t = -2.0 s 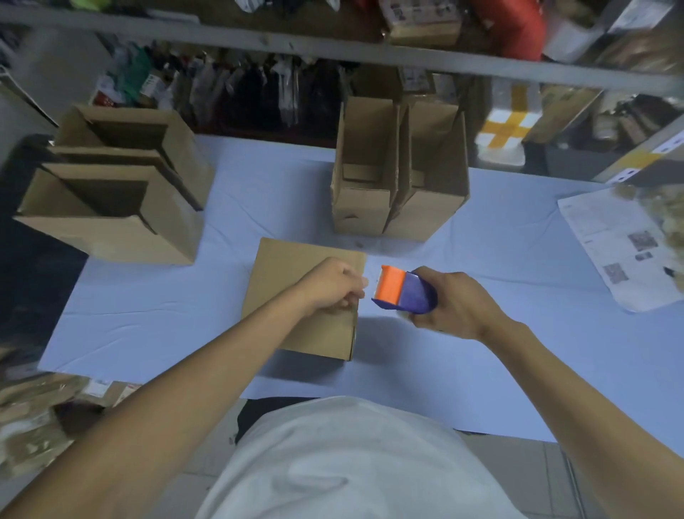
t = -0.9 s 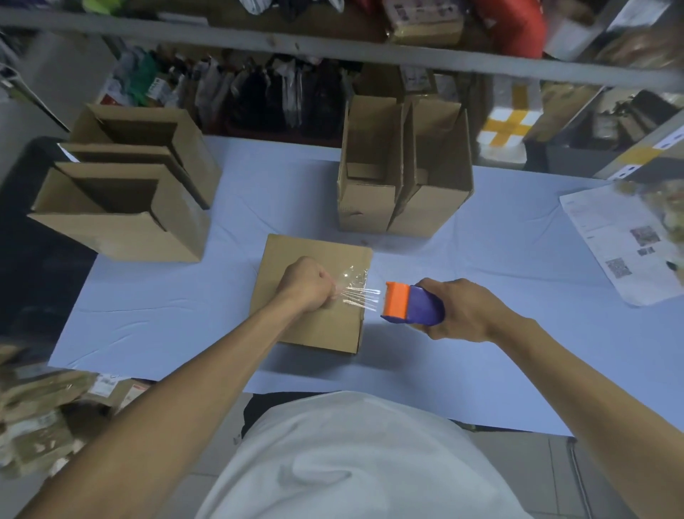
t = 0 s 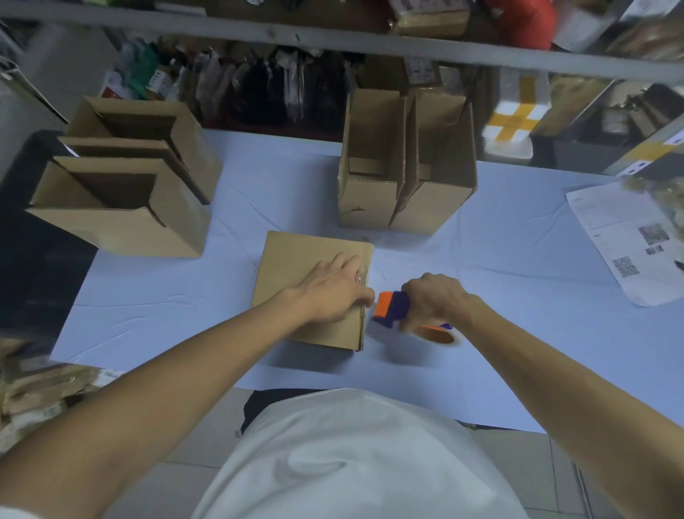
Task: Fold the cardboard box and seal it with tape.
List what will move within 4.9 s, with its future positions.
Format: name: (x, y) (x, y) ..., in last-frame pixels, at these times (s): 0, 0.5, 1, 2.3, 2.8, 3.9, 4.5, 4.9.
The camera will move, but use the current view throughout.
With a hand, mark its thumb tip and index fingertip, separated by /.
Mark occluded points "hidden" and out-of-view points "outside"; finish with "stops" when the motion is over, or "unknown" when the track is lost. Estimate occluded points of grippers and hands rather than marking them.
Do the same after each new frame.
brown cardboard box: (313, 290) (311, 291) (302, 283) (335, 334) (332, 322) (335, 311) (322, 285) (322, 314)
orange and blue tape dispenser: (411, 314) (411, 284) (426, 302) stops
left hand: (346, 298)/(370, 302) (364, 303)/(370, 274) (353, 327)/(349, 279) (325, 293)/(326, 297) (313, 285)/(312, 290) (343, 279)/(354, 264) (322, 265)/(298, 214) (303, 301)/(292, 247)
right hand: (399, 326)/(413, 306) (411, 300)/(406, 263) (374, 289)/(348, 253) (341, 303)/(339, 291) (345, 283)/(343, 278) (356, 266)/(346, 251) (371, 276)/(380, 260) (358, 307)/(368, 281)

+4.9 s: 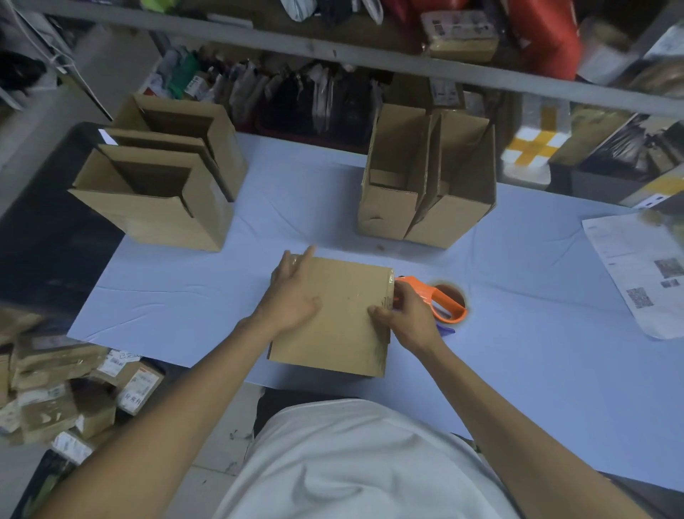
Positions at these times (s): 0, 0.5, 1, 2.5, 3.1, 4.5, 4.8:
brown cardboard box: (333, 315) (339, 318) (349, 345) (347, 345) (333, 316) (330, 305) (330, 305)
orange and blue tape dispenser: (436, 303) (436, 303) (436, 303) (436, 303) (424, 291) (426, 306) (455, 306)
left hand: (316, 300)/(311, 247) (323, 296)/(300, 260) (348, 286)/(345, 284) (350, 283)/(349, 287) (362, 301)/(353, 259) (367, 296)/(368, 302) (351, 286)/(347, 296)
right hand: (369, 310)/(381, 287) (365, 279)/(368, 268) (362, 295)/(359, 283) (360, 289)/(362, 293) (404, 283)/(417, 299) (419, 332)/(419, 294) (450, 332)/(449, 300)

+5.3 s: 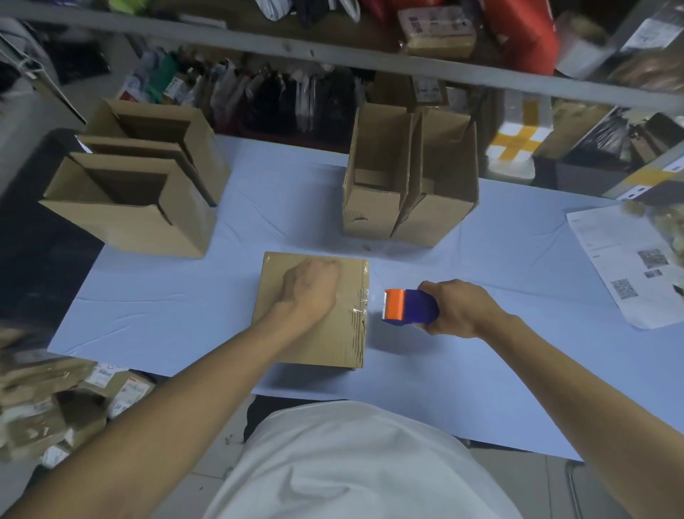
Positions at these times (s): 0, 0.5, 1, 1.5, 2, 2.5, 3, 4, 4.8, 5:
orange and blue tape dispenser: (411, 306) (419, 310) (403, 305) (414, 311) (421, 317) (407, 320) (423, 323) (428, 330) (422, 332) (426, 306)
left hand: (336, 287)/(330, 283) (357, 304)/(373, 309) (364, 295)/(374, 296) (344, 300)/(343, 300) (334, 305)/(328, 305) (355, 315)/(371, 316) (373, 302)/(377, 308) (329, 310)/(329, 314) (359, 322)/(359, 319) (358, 327)/(366, 326)
right hand: (426, 329)/(422, 299) (420, 329)/(426, 307) (400, 332)/(400, 287) (418, 337)/(412, 300) (430, 340)/(422, 308) (419, 343)/(416, 318) (421, 348)/(425, 316) (436, 355)/(429, 320) (406, 343)/(431, 329) (425, 314)/(437, 307)

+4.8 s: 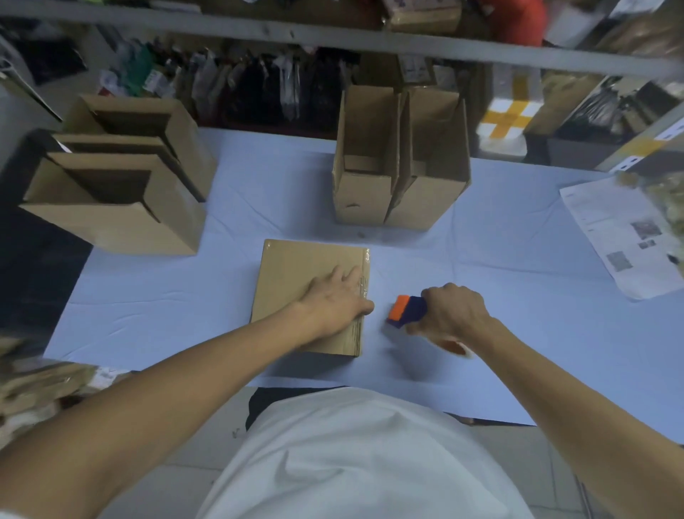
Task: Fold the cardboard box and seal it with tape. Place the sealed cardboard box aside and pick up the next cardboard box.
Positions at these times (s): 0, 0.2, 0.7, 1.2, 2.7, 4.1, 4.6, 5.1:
brown cardboard box: (310, 296) (309, 296) (292, 290) (284, 276) (323, 286) (164, 289) (115, 279) (94, 275)
orange and blue tape dispenser: (420, 316) (423, 290) (425, 300) stops
left hand: (357, 309)/(356, 306) (355, 314)/(364, 313) (346, 332)/(353, 306) (317, 298)/(305, 300) (305, 243)/(303, 250) (78, 317)/(68, 279) (17, 302)/outside (250, 233)/(254, 187)
right hand: (404, 327)/(429, 311) (422, 297)/(433, 289) (359, 295)/(332, 258) (335, 290)/(331, 249) (325, 239)/(332, 246) (164, 312)/(174, 268) (100, 299)/(126, 258) (347, 255)/(364, 233)

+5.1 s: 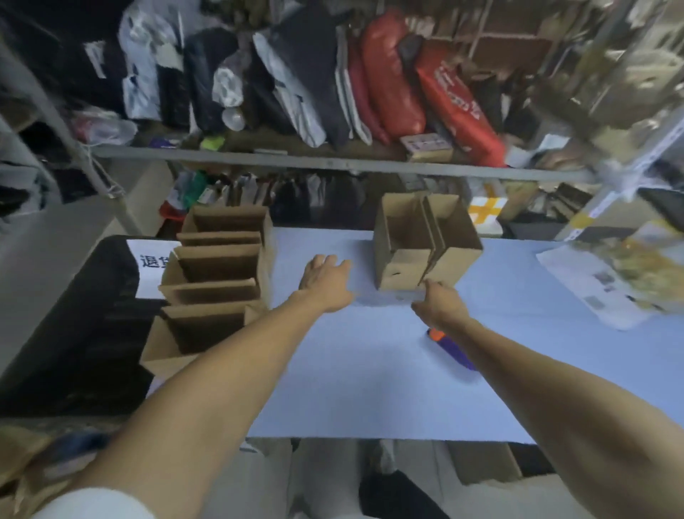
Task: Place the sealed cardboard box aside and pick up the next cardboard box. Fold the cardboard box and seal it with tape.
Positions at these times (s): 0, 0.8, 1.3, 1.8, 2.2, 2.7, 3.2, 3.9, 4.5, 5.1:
orange and blue tape dispenser: (453, 348) (453, 348) (453, 348) (453, 348) (453, 348) (453, 348) (453, 348) (453, 348) (453, 348) (459, 331)
brown cardboard box: (403, 242) (395, 252) (380, 271) (385, 281) (385, 285) (369, 305) (385, 363) (411, 372) (377, 336) (381, 338)
left hand: (351, 291)/(347, 260) (400, 272)/(397, 276) (383, 298)/(369, 248) (373, 302)/(377, 270) (375, 312)/(381, 305) (361, 295)/(343, 263) (367, 335)/(344, 332) (397, 319)/(398, 323) (414, 333)/(404, 318) (401, 381)/(415, 334)
right hand: (417, 303)/(423, 288) (414, 274)/(422, 277) (406, 278)/(411, 283) (405, 275)/(431, 276) (409, 298)/(416, 300) (397, 301)/(400, 286) (394, 316)/(396, 316) (411, 321)/(413, 322) (425, 315)/(421, 320) (472, 346)/(455, 313)

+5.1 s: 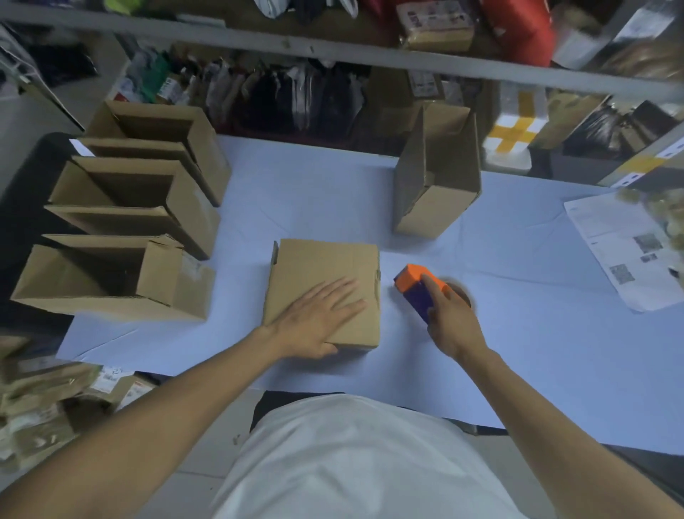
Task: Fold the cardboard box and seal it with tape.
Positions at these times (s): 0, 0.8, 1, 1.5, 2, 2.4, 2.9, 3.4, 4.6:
orange and blue tape dispenser: (427, 294) (421, 305) (419, 304) (414, 303) (457, 296) (427, 286) (419, 287) (414, 290) (413, 303)
left hand: (337, 347)/(363, 295) (389, 279)/(396, 284) (382, 284)/(390, 283) (372, 292)/(379, 286) (345, 264)/(348, 261) (391, 283)/(397, 282) (385, 288)/(392, 283) (374, 279)/(382, 288) (362, 288)/(362, 298)
right hand: (436, 316)/(425, 273) (413, 329)/(420, 295) (414, 332)/(417, 293) (410, 331)/(415, 294) (452, 320)/(458, 293) (417, 312)/(423, 274) (410, 315)/(414, 272) (404, 317)/(410, 275) (409, 332)/(413, 292)

